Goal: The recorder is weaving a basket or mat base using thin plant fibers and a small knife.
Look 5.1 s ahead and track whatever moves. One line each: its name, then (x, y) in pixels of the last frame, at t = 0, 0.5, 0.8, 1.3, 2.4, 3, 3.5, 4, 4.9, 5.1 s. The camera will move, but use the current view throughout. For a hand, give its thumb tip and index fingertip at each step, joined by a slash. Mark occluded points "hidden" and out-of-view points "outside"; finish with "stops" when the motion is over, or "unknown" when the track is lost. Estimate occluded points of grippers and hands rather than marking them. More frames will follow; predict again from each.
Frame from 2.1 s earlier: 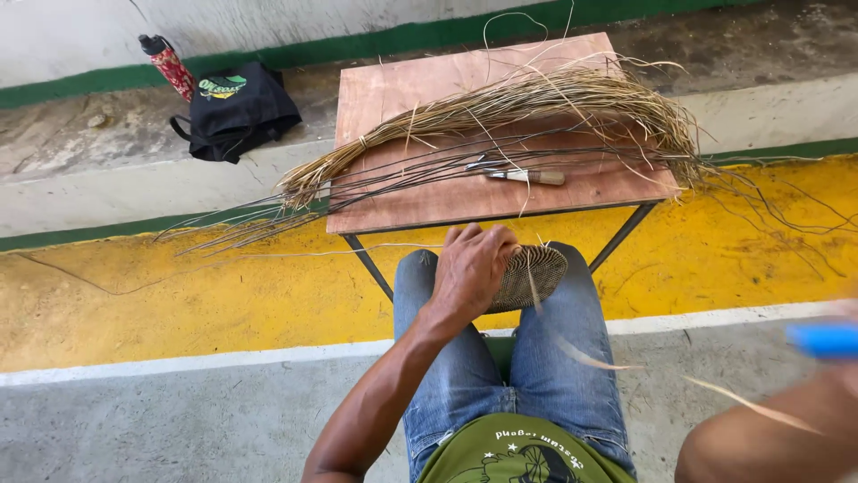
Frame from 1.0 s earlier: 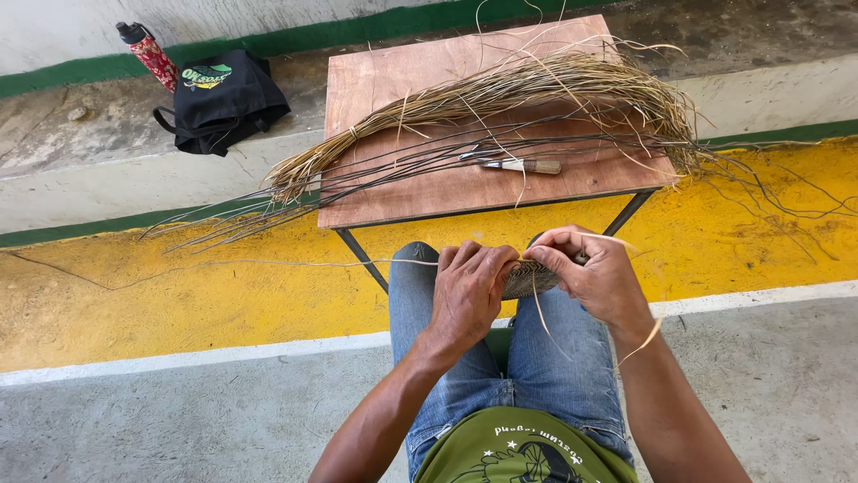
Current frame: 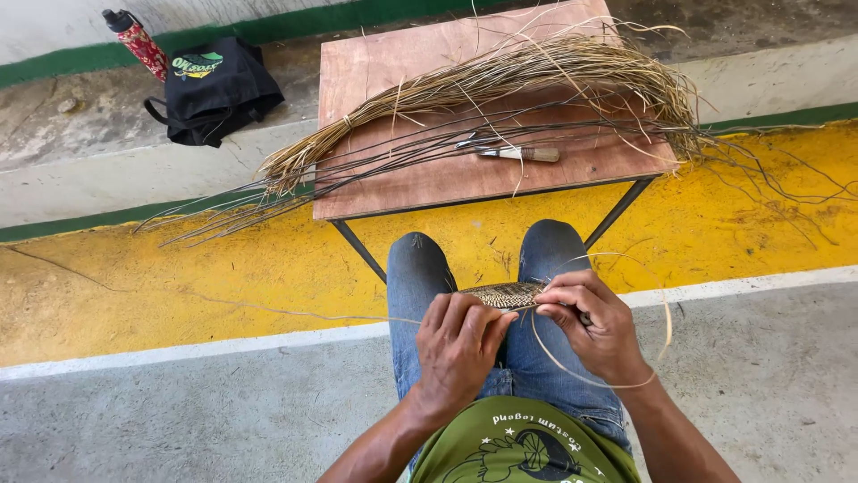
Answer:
round woven basket base: (504, 297) (520, 275) (519, 260) (519, 260) (513, 256) (515, 264) stops
small knife with blue end: (581, 315) (581, 281) (565, 248) (579, 236) (649, 319) (589, 234) (586, 262) (581, 245) (574, 278) (574, 276)
pale weaving fiber strand: (641, 384) (628, 328) (600, 230) (607, 176) (599, 284) (551, 239) (569, 243) (557, 249) (541, 253) (539, 240)
left hand: (515, 319)/(496, 316) (523, 272)/(522, 260) (518, 239)/(522, 227) (520, 243)/(523, 233) (516, 238)/(544, 214) (524, 253)/(525, 241) (522, 257)/(525, 244) (521, 256)/(523, 242) (510, 264)/(508, 251) (513, 256)/(511, 248)
right hand: (540, 313)/(543, 297) (545, 272)/(548, 258) (537, 245)/(541, 229) (548, 224)/(555, 218) (660, 319)/(674, 336) (553, 217)/(547, 207) (552, 226)/(552, 222) (542, 237)/(536, 235) (535, 271)/(538, 249) (545, 254)/(549, 249)

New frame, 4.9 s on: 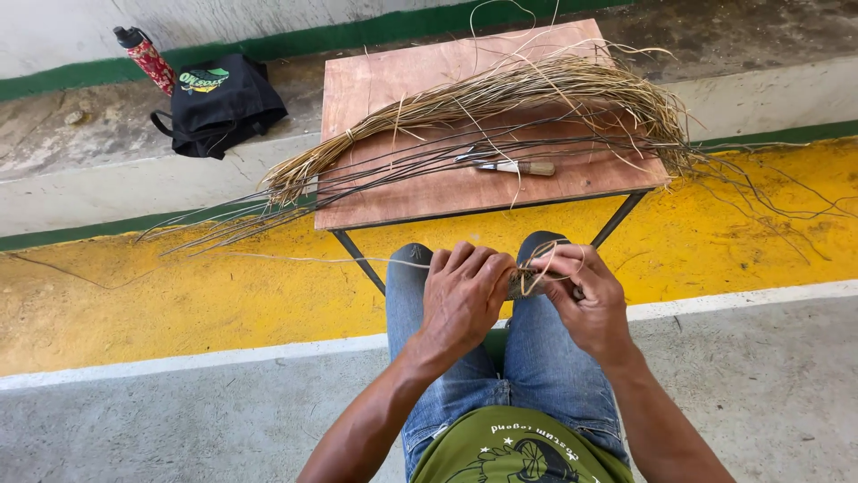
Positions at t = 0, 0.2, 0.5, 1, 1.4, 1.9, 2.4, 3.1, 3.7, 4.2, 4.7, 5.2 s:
round woven basket base: (517, 283) (518, 281) (518, 275) stops
small knife with blue end: (575, 291) (576, 289) (580, 259) (563, 269) (563, 296) (562, 265) (565, 255) (576, 214) (567, 289) (583, 229) (579, 257) (586, 270)
pale weaving fiber strand: (543, 266) (541, 253) (541, 242) (537, 211) (546, 229) (534, 237) (597, 201) (607, 122) (535, 227) (542, 232) (562, 236) (559, 231)
left hand: (513, 276)/(510, 264) (515, 269)/(513, 261) (517, 264)/(518, 256) (506, 244)/(530, 225) (513, 241)/(535, 220) (511, 244)/(533, 221) (510, 248)/(528, 221) (506, 246)/(533, 222) (515, 229)/(521, 209) (517, 236)/(520, 227) (515, 244)/(521, 229) (517, 247)/(522, 233)
right hand: (536, 284)/(539, 262) (546, 267)/(551, 262) (549, 247)/(553, 241) (536, 243)/(546, 232) (531, 267)/(536, 264) (526, 250)/(541, 236) (540, 234)/(543, 231) (541, 206)/(546, 201) (544, 266)/(545, 261) (554, 213)/(548, 190) (542, 218)/(542, 211) (540, 226)/(535, 228)

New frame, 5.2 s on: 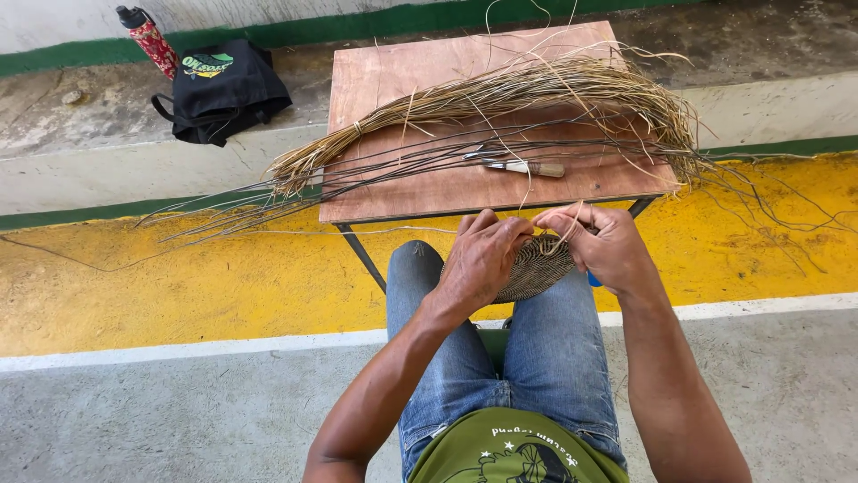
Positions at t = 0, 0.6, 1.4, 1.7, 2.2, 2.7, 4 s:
round woven basket base: (520, 270) (519, 270) (514, 270) (512, 273) (522, 268) (529, 270) (536, 258)
small knife with blue end: (593, 271) (581, 257) (586, 242) (563, 264) (593, 263) (593, 263) (609, 260)
pale weaving fiber strand: (567, 231) (557, 214) (552, 213) (550, 203) (585, 193) (593, 193) (567, 226)
left hand: (525, 244)/(531, 231) (528, 232)/(527, 226) (518, 240)/(546, 221) (523, 237)/(542, 218) (541, 244)/(564, 224) (548, 240)/(568, 221) (536, 237)/(555, 217)
right hand: (548, 224)/(542, 226) (549, 238)/(557, 226) (553, 222)/(562, 218) (533, 240)/(541, 232) (558, 244)/(566, 242) (565, 239)/(571, 239) (581, 228)/(585, 225)

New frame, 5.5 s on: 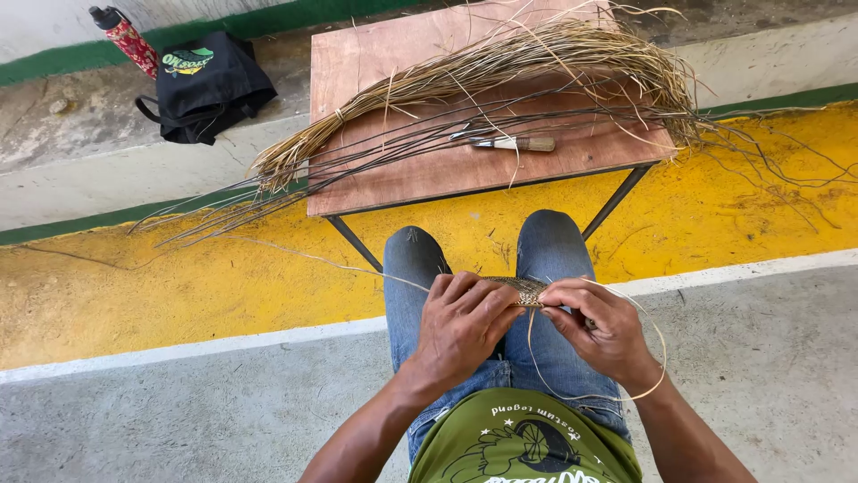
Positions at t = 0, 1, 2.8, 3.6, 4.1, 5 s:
round woven basket base: (516, 291) (529, 251) (513, 254) (521, 245) stops
small knife with blue end: (586, 321) (604, 212) (852, 330) (589, 240) (593, 247) (587, 210)
pale weaving fiber strand: (633, 396) (631, 132) (649, 257) (670, 228) (652, 271) (595, 124)
left hand: (520, 313)/(514, 299) (535, 234)/(548, 217) (524, 214)/(538, 186) (528, 219)/(531, 200) stops
right hand: (544, 313)/(548, 299) (572, 205)/(574, 203) outside/(846, 286) (559, 195)/(559, 194) (558, 203)/(554, 200) (557, 194)/(563, 189)

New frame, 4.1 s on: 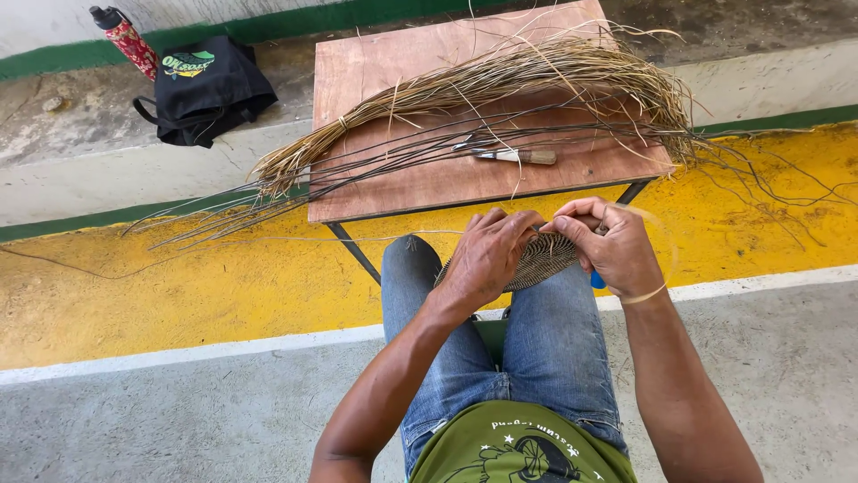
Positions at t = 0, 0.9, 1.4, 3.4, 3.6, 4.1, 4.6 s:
small knife with blue end: (597, 266) (592, 228) (594, 212) (782, 313) (628, 269) (595, 260) (600, 268)
pale weaving fiber strand: (654, 291) (603, 145) (556, 153) (606, 294) (578, 301) (659, 274) (653, 254)
left hand: (534, 237)/(539, 221) (536, 230)/(534, 222) (518, 227)/(547, 207) (534, 232)/(534, 228) (528, 238)/(534, 224) stops
right hand: (562, 220)/(558, 217) (563, 212)/(569, 207) (567, 199)/(571, 191) outside (641, 190)/(627, 175) (567, 213)/(568, 208) (561, 223)/(555, 223)

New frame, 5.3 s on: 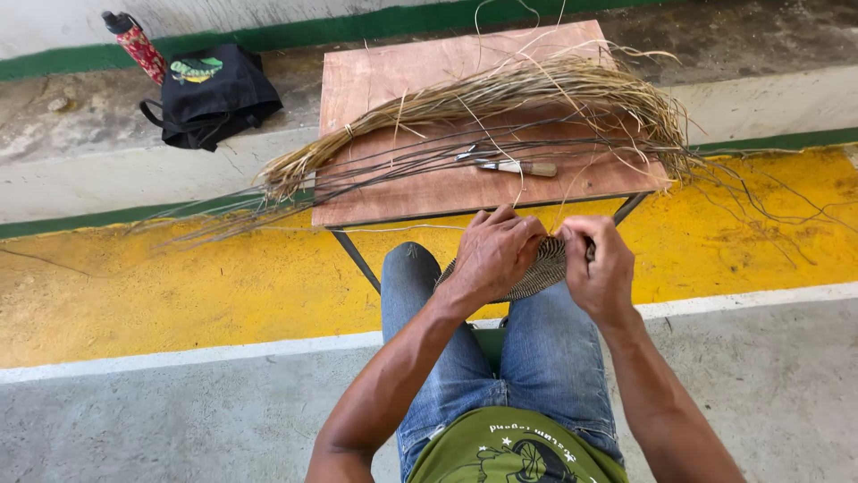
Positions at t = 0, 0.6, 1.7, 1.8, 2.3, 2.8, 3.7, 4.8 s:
small knife with blue end: (590, 251) (598, 216) (628, 278) (700, 292) (713, 288) (722, 285) (598, 267) (596, 270)
pale weaving fiber strand: (582, 174) (560, 150) (550, 202) (599, 252) (550, 252) (582, 291) (642, 284) (627, 264)
left hand: (540, 244)/(538, 237) (530, 243)/(556, 225) (531, 236)/(555, 214) (540, 236)/(561, 214) (534, 235)/(555, 213) (532, 229)/(533, 224) (531, 250)/(532, 240) (532, 257)/(534, 248)
right hand: (569, 231)/(574, 227) (555, 213)/(557, 206) (596, 254)/(598, 262) (705, 247)/(705, 267) (612, 255)/(629, 254) (841, 238)/(808, 273) (567, 224)/(568, 219) (557, 230)/(558, 226)

